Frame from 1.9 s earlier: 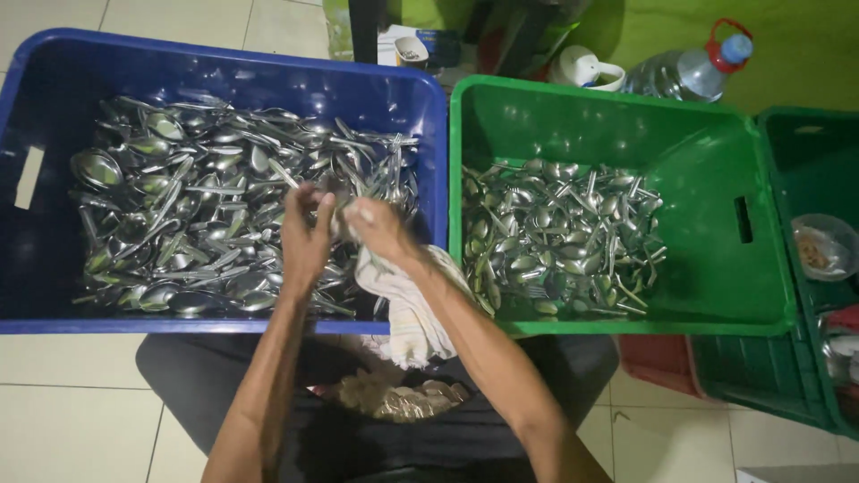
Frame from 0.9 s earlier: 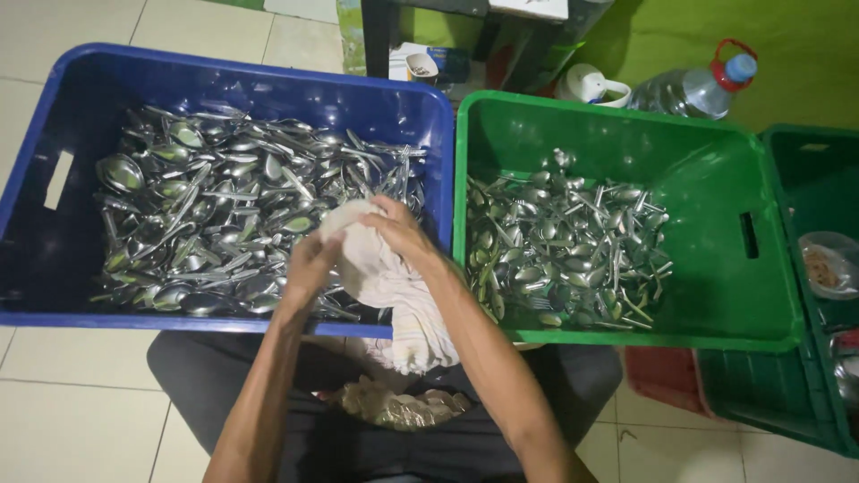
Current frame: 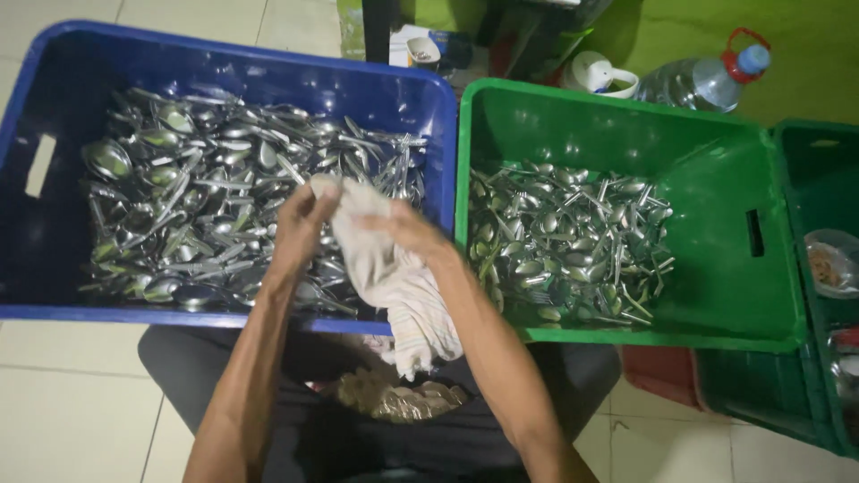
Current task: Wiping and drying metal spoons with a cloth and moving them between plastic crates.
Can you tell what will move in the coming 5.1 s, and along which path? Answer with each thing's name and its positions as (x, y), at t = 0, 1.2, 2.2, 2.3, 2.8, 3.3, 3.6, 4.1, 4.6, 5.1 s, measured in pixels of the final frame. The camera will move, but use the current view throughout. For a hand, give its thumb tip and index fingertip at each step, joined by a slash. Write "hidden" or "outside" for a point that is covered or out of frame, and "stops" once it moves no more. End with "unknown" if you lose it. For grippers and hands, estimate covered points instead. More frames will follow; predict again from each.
white cloth: (396, 279) (415, 279) (421, 292) stops
metal spoon: hidden (289, 154) (353, 201) (360, 191) (353, 205) (358, 202) (351, 213) (359, 196) (357, 199) (361, 205)
left hand: (339, 193)/(339, 188) (289, 169)/(275, 172) (341, 213)/(358, 235) (346, 218)/(361, 238) (349, 218)/(360, 239) (356, 222)/(363, 241) (345, 217)/(361, 238) (342, 222)/(352, 235) (349, 221)/(355, 230) (362, 228)/(362, 238)
right hand: (351, 223)/(349, 212) (401, 177)/(400, 165) (360, 187)/(348, 169) (376, 170)/(364, 154) (359, 197)/(343, 183) (366, 181)/(358, 174) (351, 204)/(341, 192) (397, 172)/(388, 163) (366, 176)/(371, 175) (373, 179)/(376, 176)

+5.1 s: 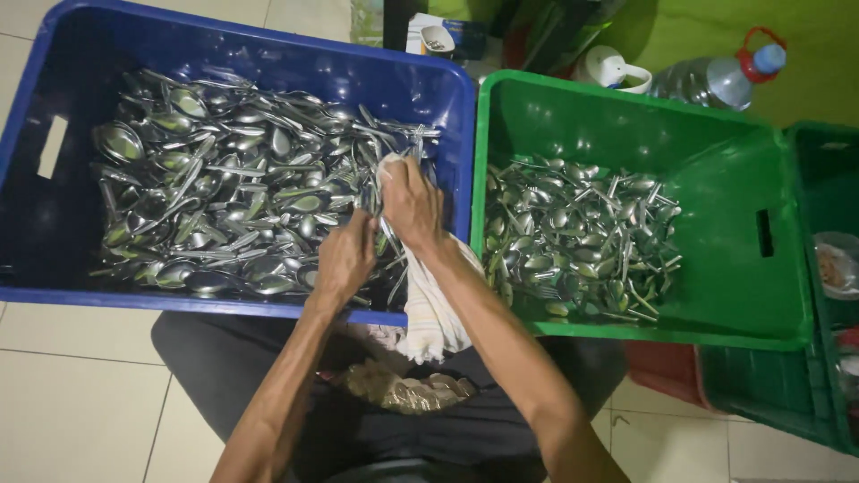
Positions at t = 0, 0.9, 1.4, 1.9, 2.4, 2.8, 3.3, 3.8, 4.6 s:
white cloth: (432, 288) (420, 280) (432, 284) (428, 282) (420, 275) (422, 276) (425, 280) (414, 293) (413, 293)
metal spoon: (373, 199) (369, 188) (391, 177) (359, 158) (378, 159) (382, 159) (396, 157) (360, 177) (344, 196)
left hand: (375, 222)/(374, 232) (364, 216)/(370, 223) (369, 219)/(375, 233) (348, 209)/(364, 217) (367, 210)/(376, 217) (386, 223)/(387, 237) (399, 238)/(385, 251) (361, 167)/(384, 184) (318, 158)/(349, 176)
right hand: (386, 173)/(389, 170) (387, 185)/(385, 189) (420, 163)/(419, 149) (386, 190)/(398, 185) (395, 195)/(383, 177) (382, 186)/(382, 173) (396, 182)/(383, 169) (362, 199)/(353, 208) (357, 210)/(351, 220)

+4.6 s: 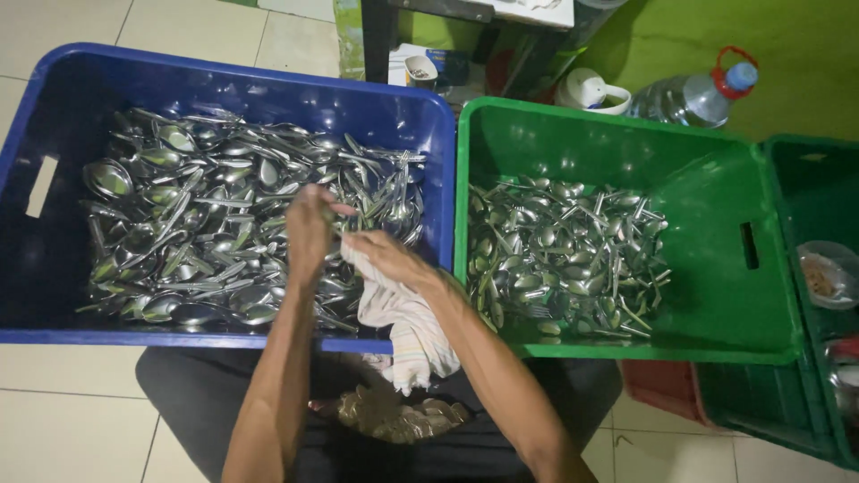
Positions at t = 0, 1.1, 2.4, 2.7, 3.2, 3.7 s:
white cloth: (407, 314) (411, 317) (418, 298) (421, 311) (419, 305) (415, 311)
metal spoon: (336, 221) (324, 230) (364, 211) (358, 218) (389, 207) (335, 234)
left hand: (307, 186)/(339, 202) (295, 189)/(322, 203) (349, 233)/(370, 242) (361, 232)/(365, 238) (380, 234)/(382, 236) (314, 215)/(330, 203)
right hand: (348, 234)/(345, 243) (347, 247)/(354, 264) (392, 182)/(388, 177) (365, 211)/(353, 204) (384, 208)/(386, 211) (358, 235)/(357, 222)

